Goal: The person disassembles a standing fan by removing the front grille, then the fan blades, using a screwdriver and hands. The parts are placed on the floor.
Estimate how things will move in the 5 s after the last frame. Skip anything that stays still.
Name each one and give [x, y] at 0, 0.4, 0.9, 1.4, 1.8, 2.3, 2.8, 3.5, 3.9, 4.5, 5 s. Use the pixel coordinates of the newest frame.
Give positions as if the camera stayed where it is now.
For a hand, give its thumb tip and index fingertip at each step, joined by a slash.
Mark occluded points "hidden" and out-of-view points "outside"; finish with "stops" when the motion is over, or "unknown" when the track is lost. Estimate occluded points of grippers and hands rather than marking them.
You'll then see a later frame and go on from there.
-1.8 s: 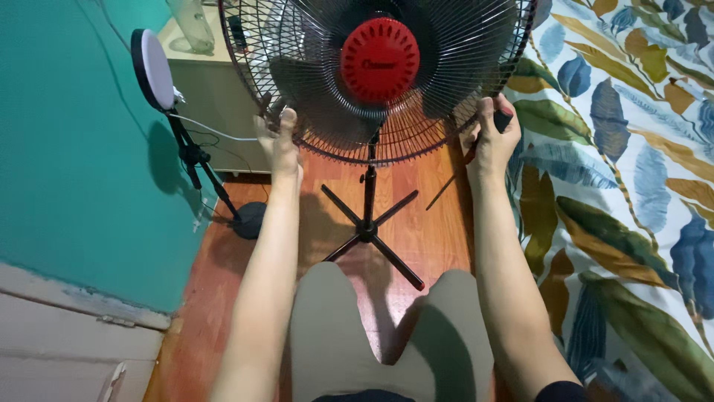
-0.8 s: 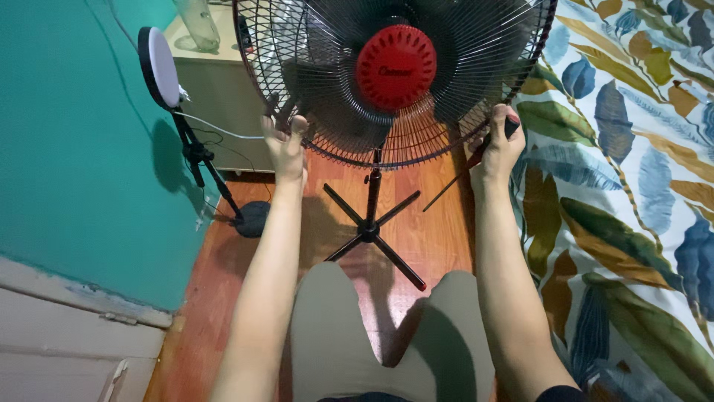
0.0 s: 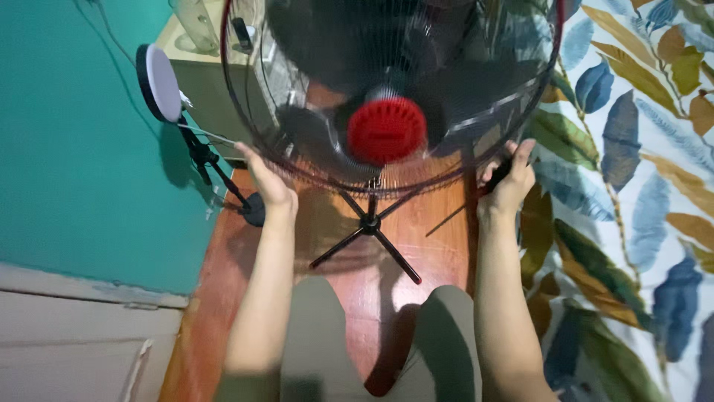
red-rimmed front fan grille: [388, 95] [379, 158] [371, 175] [372, 162] stops
black and red screwdriver: [482, 190] [523, 188] [563, 169] [555, 162] [583, 100] outside hidden outside outside outside outside
black standing fan: [384, 80] [405, 66] outside [344, 168] stops
left hand: [242, 151]/[240, 141] [234, 107]/[251, 122] outside/[229, 28] [248, 25]/[235, 51] [429, 94]/[434, 107] outside outside outside outside outside outside
right hand: [533, 144]/[503, 147] [567, 103]/[550, 131] [596, 40]/[579, 82] [596, 35]/[577, 78] outside/[640, 11] outside unknown

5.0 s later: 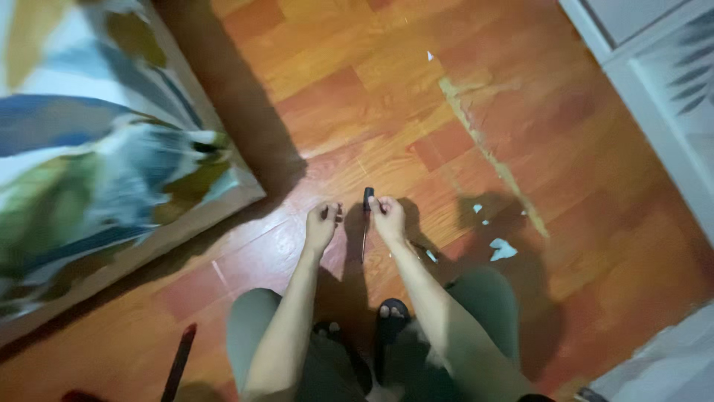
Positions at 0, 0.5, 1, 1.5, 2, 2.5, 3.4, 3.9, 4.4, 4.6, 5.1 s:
black standing fan: [178, 363] [178, 363] [178, 363] [178, 363] hidden outside outside outside outside outside hidden
left hand: [334, 203]/[341, 207] outside unknown
right hand: [371, 198]/[374, 207] [244, 335]/[257, 343] unknown

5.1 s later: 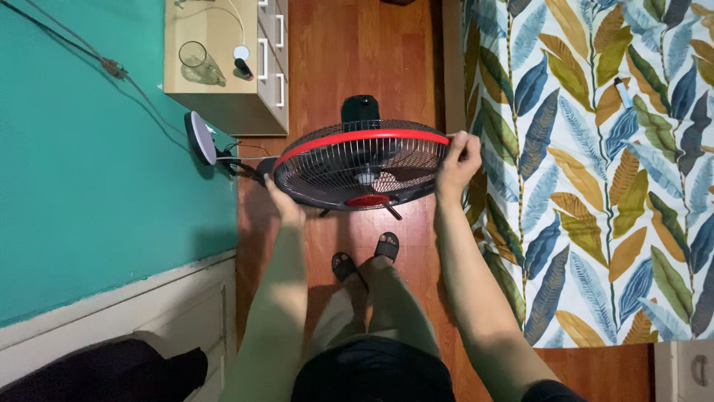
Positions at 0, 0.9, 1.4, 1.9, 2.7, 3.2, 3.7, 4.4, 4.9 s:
red-rimmed front fan grille: [365, 173] [365, 174] [366, 171] [366, 171] [366, 166] [363, 163] [354, 158] [365, 168] [362, 164]
black standing fan: [361, 142] [360, 142] [362, 141] [362, 141] [362, 136] [358, 132] [351, 125] [358, 131] [358, 132]
left hand: [265, 177]/[282, 166] [263, 177]/[273, 166] [325, 128]/[320, 133] [323, 125]/[317, 133] [271, 148]/[274, 137] [267, 182]/[284, 173] [280, 173]/[298, 156] [272, 176]/[287, 160] [266, 170]/[280, 162]
right hand: [462, 135]/[451, 145] [465, 165]/[448, 159] [464, 166]/[446, 160] [462, 167]/[446, 160] [464, 165]/[448, 160] [401, 120]/[408, 119] [390, 106]/[397, 109] [463, 149]/[444, 142] [458, 153]/[447, 148]

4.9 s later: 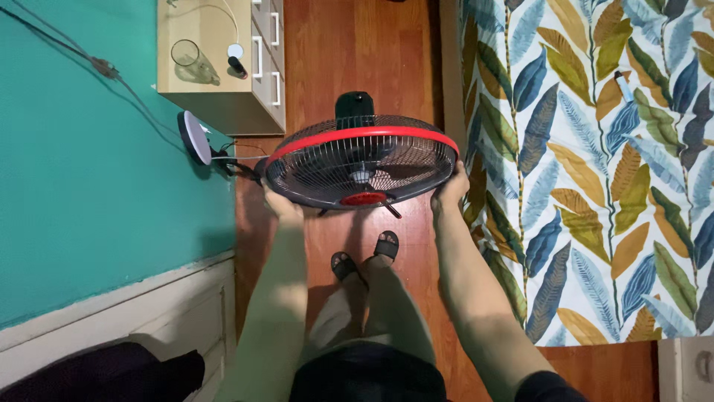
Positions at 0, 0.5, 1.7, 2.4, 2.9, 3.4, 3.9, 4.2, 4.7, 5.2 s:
left hand: [261, 177]/[275, 167] [270, 174]/[278, 167] [258, 175]/[267, 165] [246, 158]/[270, 167] [258, 146]/[273, 157] [293, 130]/[291, 144] [339, 135]/[326, 130] [346, 131]/[334, 126] [362, 141]/[342, 126] [332, 129]/[321, 118]
right hand: [461, 162]/[449, 156] [458, 169]/[450, 158] [457, 172]/[449, 168] [461, 172]/[452, 165] [458, 175]/[450, 164] [457, 174]/[448, 163] [456, 175]/[446, 165] [456, 175]/[444, 164] [462, 172]/[452, 164] [440, 167]/[453, 159]

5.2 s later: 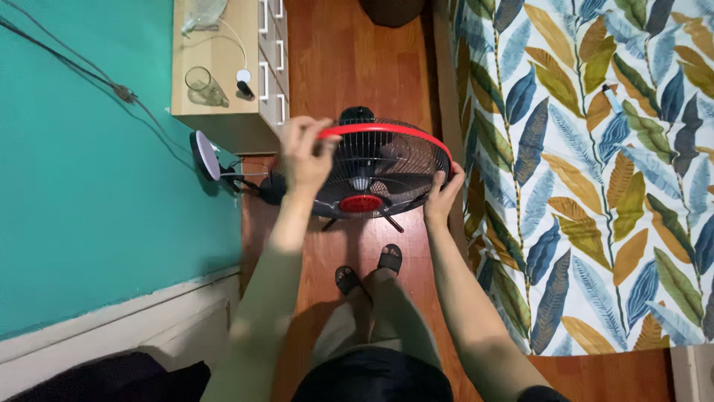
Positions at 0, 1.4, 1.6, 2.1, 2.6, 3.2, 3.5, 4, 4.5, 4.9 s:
red-rimmed front fan grille: [360, 175] [368, 171] [367, 170] [369, 177] [377, 208] [410, 238] [456, 280] outside outside [499, 376]
black standing fan: [358, 147] [366, 147] [366, 146] [368, 151] [385, 163] stops
left hand: [331, 138]/[321, 128] [290, 195]/[298, 179] [290, 196]/[298, 180] [293, 202]/[301, 190] [297, 219]/[307, 214] [308, 231]/[316, 224] [338, 246]/[352, 244] [401, 398]/[415, 397] [467, 376]/[485, 377] [470, 290]/[486, 292]
right hand: [440, 171]/[452, 163] [453, 169]/[459, 162] [452, 169]/[460, 162] [459, 182]/[464, 171] [476, 205]/[471, 197] [517, 267]/[508, 261] [559, 347]/[553, 336] outside outside outside

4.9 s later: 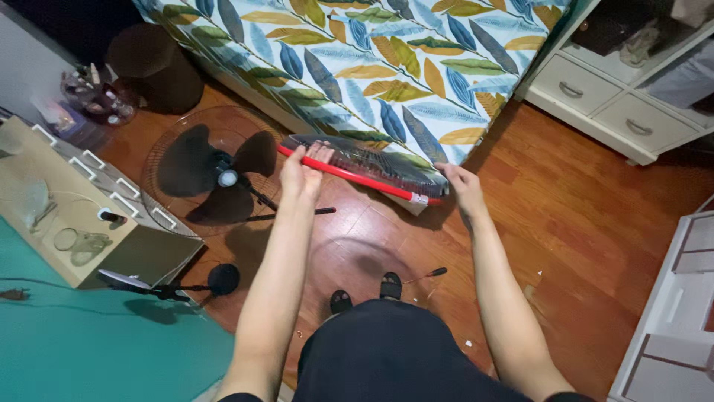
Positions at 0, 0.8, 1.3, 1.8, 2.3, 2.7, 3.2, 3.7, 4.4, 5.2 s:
red-rimmed front fan grille: [364, 170] [347, 167] [361, 177] [407, 218] [447, 253] [509, 269] [527, 289] [568, 279] [552, 240] [495, 247]
left hand: [301, 147]/[316, 141] [325, 139]/[329, 134] [328, 144]/[332, 139] [405, 188]/[418, 204] [464, 230]/[472, 244] [497, 243]/[512, 257] [544, 273]/[541, 283] [570, 271]/[568, 280] [537, 250]/[540, 251] [482, 258]/[485, 257]
right hand: [447, 166]/[435, 165] [379, 200]/[387, 172] [407, 206]/[411, 187] [444, 213]/[450, 206] [481, 261]/[499, 259] [522, 283]/[542, 277] [548, 300]/[564, 299] [588, 304]/[600, 301] [513, 293]/[512, 293] [452, 272]/[454, 278]

